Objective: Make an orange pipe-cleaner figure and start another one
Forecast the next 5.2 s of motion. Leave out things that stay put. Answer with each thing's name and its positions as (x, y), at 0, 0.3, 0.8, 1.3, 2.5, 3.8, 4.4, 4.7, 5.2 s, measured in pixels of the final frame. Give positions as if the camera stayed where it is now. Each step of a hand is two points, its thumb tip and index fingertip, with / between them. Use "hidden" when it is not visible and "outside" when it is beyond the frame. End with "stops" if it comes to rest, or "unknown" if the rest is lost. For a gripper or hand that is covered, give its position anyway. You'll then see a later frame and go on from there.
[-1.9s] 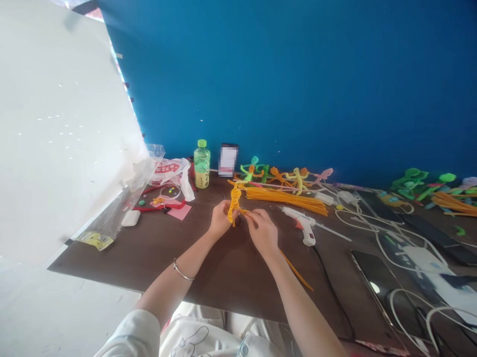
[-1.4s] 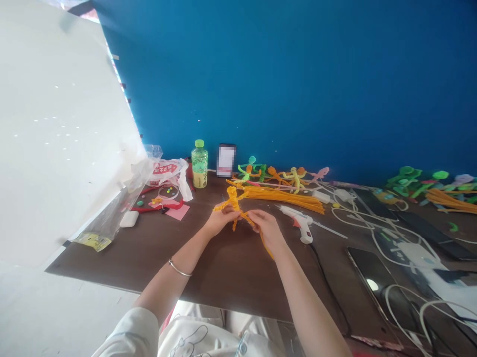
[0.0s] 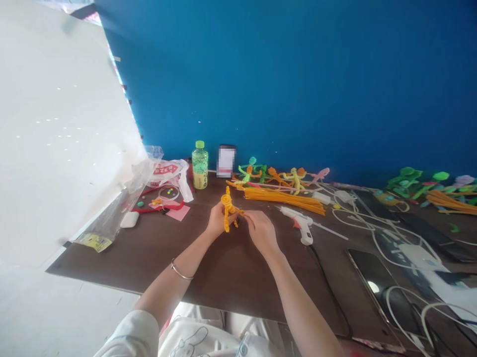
orange pipe cleaner: (250, 220) (254, 231) (263, 254) (247, 223) (255, 237) hidden (248, 223) (248, 224) (252, 239)

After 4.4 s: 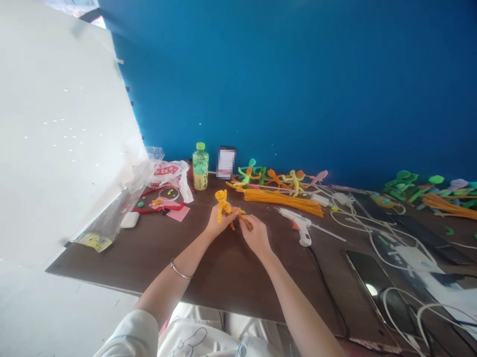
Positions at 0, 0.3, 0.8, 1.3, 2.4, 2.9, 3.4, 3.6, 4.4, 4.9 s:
orange pipe cleaner: (247, 224) (247, 225) (251, 240) (257, 257) (266, 257) (260, 255) (262, 264) (264, 261) hidden hidden
right hand: (241, 220)/(238, 219) (243, 221)/(238, 220) (249, 214)/(248, 214) (242, 216)/(242, 221) (250, 214)/(249, 215) (242, 215)/(239, 221) (243, 220)/(240, 221) (248, 217)/(245, 217) (248, 217)/(243, 213) (246, 217)/(243, 220)

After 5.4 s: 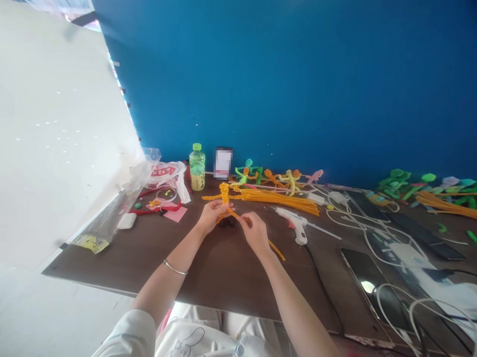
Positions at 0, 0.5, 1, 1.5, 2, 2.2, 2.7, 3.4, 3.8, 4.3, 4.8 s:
orange pipe-cleaner figure: (225, 199) (225, 199) (225, 199) (225, 199) (227, 199) (228, 199) (218, 207) (202, 202) (203, 201) (201, 201) (207, 201)
orange pipe cleaner: (275, 249) (277, 249) (267, 251) (257, 254) (258, 255) (258, 255) (261, 255) (239, 191) (243, 198) (240, 190) (253, 205)
black-handled scissors: (228, 220) (228, 220) (228, 220) (228, 220) (228, 220) (228, 220) (225, 219) (222, 217) (231, 218) (241, 222) (239, 216)
left hand: (228, 204)/(225, 203) (225, 202)/(224, 201) (225, 202)/(225, 201) (225, 203)/(223, 202) (227, 205)/(224, 206) (226, 204)/(225, 206) (236, 219)/(235, 215) (222, 200)/(219, 200) (222, 199)/(220, 200) (218, 197)/(216, 196) (225, 202)/(223, 203)
right hand: (239, 217)/(241, 221) (238, 220)/(236, 219) (238, 220)/(239, 222) (243, 217)/(242, 217) (243, 219)/(242, 214) (244, 218)/(243, 213) (240, 218)/(241, 216) (222, 224)/(227, 222) (237, 222)/(241, 224) (247, 229)/(250, 228) (237, 226)/(248, 231)

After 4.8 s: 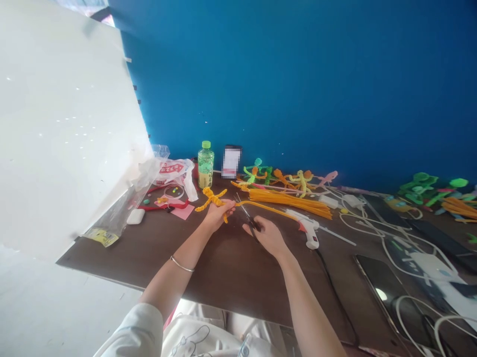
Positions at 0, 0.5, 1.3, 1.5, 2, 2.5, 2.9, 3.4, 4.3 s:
orange pipe-cleaner figure: (215, 200) (219, 201) (220, 202) (223, 203) (225, 205) (223, 205) (211, 196) (208, 194) (212, 191)
orange pipe cleaner: (264, 206) (272, 215) (258, 208) (258, 208) (258, 208) (258, 208) (258, 208) (258, 208) (255, 204)
black-handled scissors: (248, 216) (249, 218) (244, 213) (242, 213) (242, 213) (242, 213) (242, 215) (236, 210) (227, 204)
left hand: (234, 202)/(231, 203) (238, 206)/(235, 207) (240, 207)/(238, 209) (243, 211)/(241, 212) (245, 214)/(243, 214) (243, 213)/(241, 211) (226, 197)/(226, 196) (215, 193)/(212, 191) (213, 190)/(219, 190)
right hand: (245, 227)/(257, 232) (246, 226)/(260, 232) (252, 219)/(253, 216) (252, 220)/(247, 216) (253, 218)/(247, 216) (256, 213)/(251, 215) (242, 224)/(241, 221) (238, 201)/(236, 203) (239, 198)/(235, 195)

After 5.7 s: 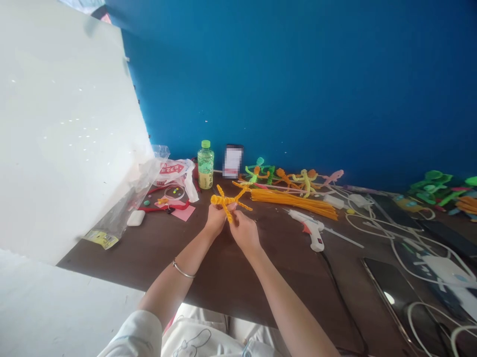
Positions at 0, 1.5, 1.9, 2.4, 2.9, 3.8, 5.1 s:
orange pipe-cleaner figure: (227, 201) (226, 202) (226, 200) (226, 202) (227, 205) (229, 204) (237, 200)
left hand: (234, 204)/(230, 204) (236, 208)/(233, 206) (236, 205)/(233, 205) (236, 207)/(233, 205) (238, 210)/(235, 207) (242, 214)/(235, 209) (242, 212)/(240, 208)
right hand: (232, 216)/(230, 217) (241, 209)/(243, 214) (241, 209)/(244, 213) (240, 211)/(242, 215) (242, 210)/(243, 211) stops

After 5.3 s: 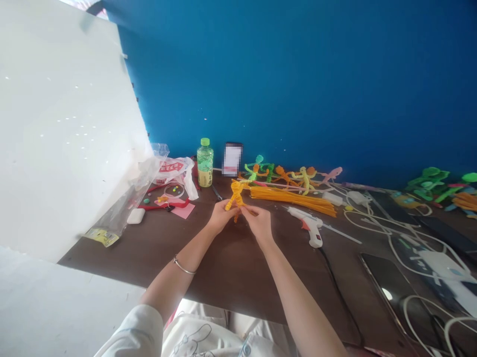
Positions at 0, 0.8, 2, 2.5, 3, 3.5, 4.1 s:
orange pipe-cleaner figure: (237, 197) (237, 195) (229, 198) (235, 203) (225, 196) (221, 195) (230, 198)
orange pipe cleaner: hidden hidden (275, 234) (270, 238) (271, 229) (267, 228) hidden
left hand: (241, 209)/(240, 205) (242, 207)/(241, 211) (238, 205)/(236, 201) (242, 212)/(238, 205) (233, 202)/(231, 201) (228, 199)/(227, 199) (239, 206)/(234, 205)

